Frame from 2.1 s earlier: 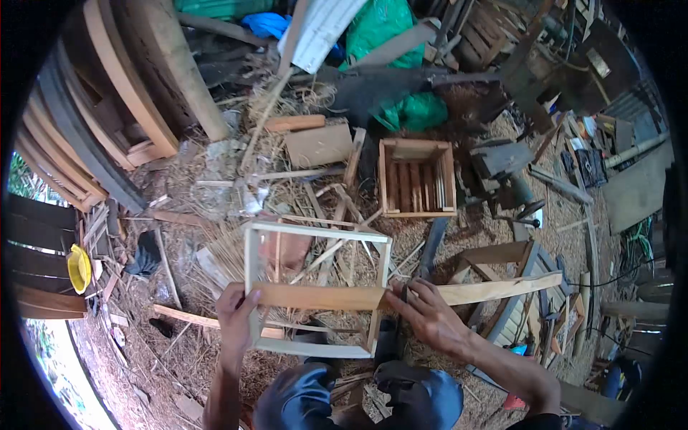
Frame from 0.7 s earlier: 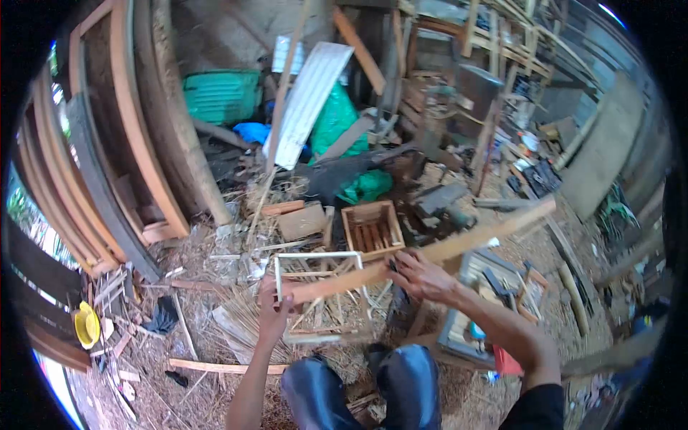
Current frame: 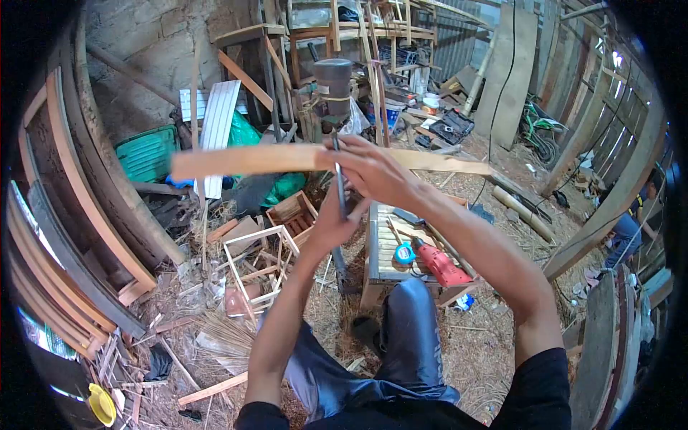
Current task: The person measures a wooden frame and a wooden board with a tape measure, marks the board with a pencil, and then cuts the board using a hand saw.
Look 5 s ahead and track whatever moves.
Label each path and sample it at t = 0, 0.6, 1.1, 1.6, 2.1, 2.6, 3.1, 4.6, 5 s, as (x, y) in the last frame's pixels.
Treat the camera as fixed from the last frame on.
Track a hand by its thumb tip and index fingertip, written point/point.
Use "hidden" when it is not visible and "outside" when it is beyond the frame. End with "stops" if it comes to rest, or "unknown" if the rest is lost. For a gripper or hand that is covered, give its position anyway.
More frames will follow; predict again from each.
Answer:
long light wooden board: (344, 159) (271, 110) (290, 137) (328, 148) (365, 149) (363, 243) (498, 249) hidden hidden
dark pencil: (340, 181) (394, 190) (386, 237) (386, 237) (386, 237) (386, 237) hidden hidden hidden
left hand: (367, 200)/(353, 168) (300, 106)/(294, 103) (307, 145)/(301, 135) (326, 128)/(317, 121) (359, 91)/(362, 96) (355, 159)/(360, 167) (555, 204)/(553, 194) unknown
right hand: (346, 170)/(320, 149) (388, 201)/(398, 205) (379, 206)/(379, 205) (316, 174)/(316, 168) (349, 126)/(354, 127) (431, 164)/(429, 173) (642, 233)/(641, 204) unknown

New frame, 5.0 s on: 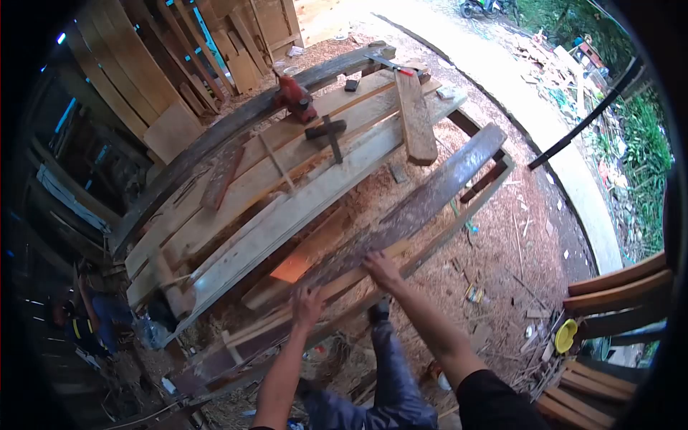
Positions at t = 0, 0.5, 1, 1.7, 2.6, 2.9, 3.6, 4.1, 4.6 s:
hand saw with brown handle: (393, 66) (393, 66) (393, 66) (393, 66) (393, 66) (393, 66) (393, 66) (388, 76) (409, 34)
left hand: (324, 300)/(319, 285) (356, 279)/(346, 262) (421, 235)/(416, 236) (515, 304)/(510, 308) (555, 240)/(553, 238) (536, 172)/(532, 177) (429, 55)/(427, 58) (377, 66)/(375, 69) (399, 24)/(399, 28)
right hand: (371, 269)/(362, 260) (433, 264)/(429, 254) (480, 240)/(477, 241) (471, 190)/(466, 192) (534, 176)/(533, 178) (531, 138)/(529, 141) (455, 55)/(453, 59) (394, 57)/(392, 60) (416, 25)/(414, 29)

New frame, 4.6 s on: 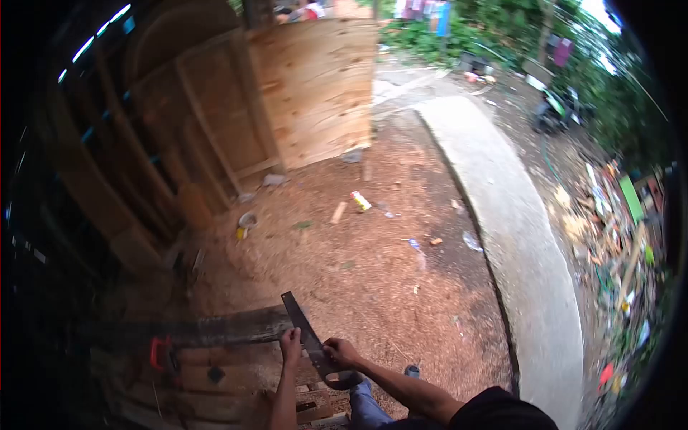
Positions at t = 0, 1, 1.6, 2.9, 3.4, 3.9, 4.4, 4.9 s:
hand saw with brown handle: (313, 343) outside hidden hidden hidden outside outside outside
left hand: (297, 325)/(299, 328) outside unknown
right hand: (324, 343)/(323, 342) outside unknown

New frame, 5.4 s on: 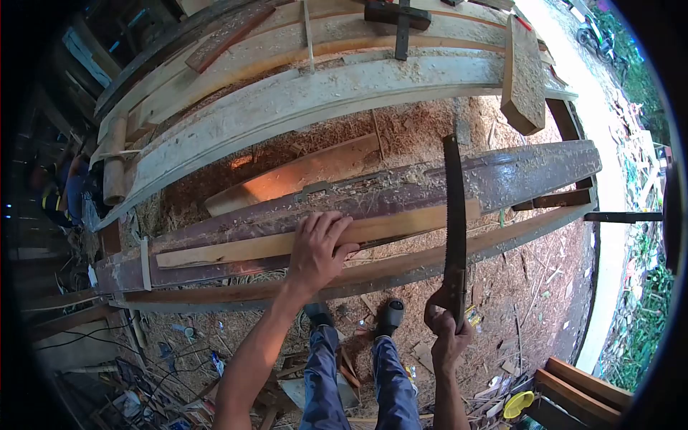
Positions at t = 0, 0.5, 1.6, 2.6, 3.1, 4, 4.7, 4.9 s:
long light wooden board: (320, 238) (332, 242) (337, 229) (344, 228) (347, 226) (313, 230) (331, 229) (334, 228)
hand saw with brown handle: (455, 245) (468, 251) (405, 246) (389, 253) (385, 240) (392, 240) (393, 270) (391, 240)
left hand: (355, 245)/(349, 217) (358, 240)/(364, 231) (375, 219)/(369, 190) (378, 220)/(367, 191) (376, 217)/(368, 191) (378, 223)/(353, 175) (377, 225)/(358, 177) (372, 222)/(358, 175)
right hand: (448, 312)/(440, 319) (460, 315)/(451, 320) (410, 312)/(407, 320) (388, 323)/(393, 332) (391, 311)/(392, 312) (390, 294)/(391, 315) (393, 333)/(396, 340) (391, 306)/(391, 315)

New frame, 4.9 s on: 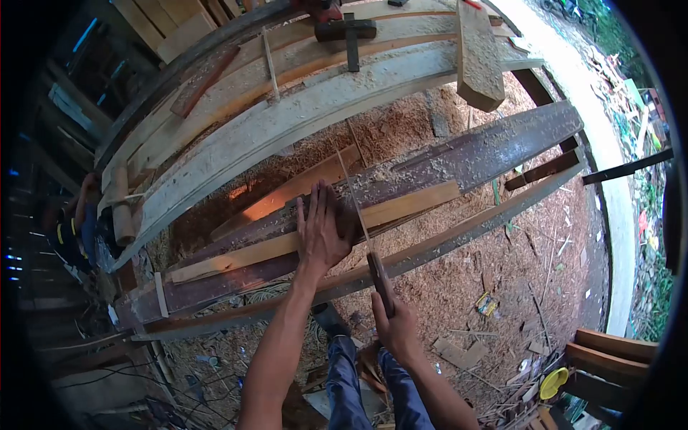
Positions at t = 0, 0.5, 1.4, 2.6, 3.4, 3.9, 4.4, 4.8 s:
hand saw with brown handle: (365, 234) (368, 242) (367, 237) (359, 219) (391, 291) (384, 269) (377, 247) (369, 227)
left hand: (348, 222)/(326, 183) (348, 222)/(327, 182) (349, 222)/(325, 183) (330, 182)/(312, 164) (329, 183)/(325, 186) (326, 183)/(322, 185) (329, 187)/(321, 185) (330, 190)/(321, 181)
right hand: (374, 295)/(379, 305) (377, 299)/(380, 309) (379, 303)/(381, 305) (369, 277)/(375, 291) (394, 323)/(399, 334) (391, 324)/(396, 334) (387, 303)/(392, 307) (387, 291)/(392, 295)

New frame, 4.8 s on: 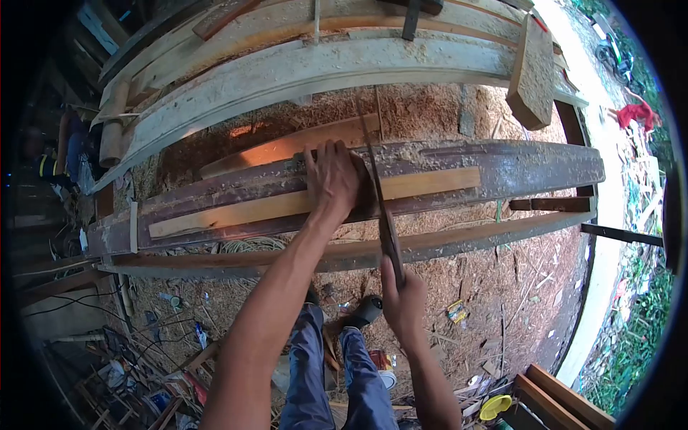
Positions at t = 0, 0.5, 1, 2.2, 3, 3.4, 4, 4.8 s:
long light wooden board: (316, 200) (325, 199) (330, 197) stops
hand saw with brown handle: (382, 206) (386, 257) (385, 234) (384, 225) (387, 260) (384, 229) (386, 266) (379, 204)
right hand: (384, 282)/(386, 287) (388, 317)/(386, 319) (387, 305)/(389, 310) (386, 295)/(385, 300) (389, 313)/(387, 318) (388, 292)/(394, 277) (388, 330)/(386, 328) (384, 277)/(384, 278)

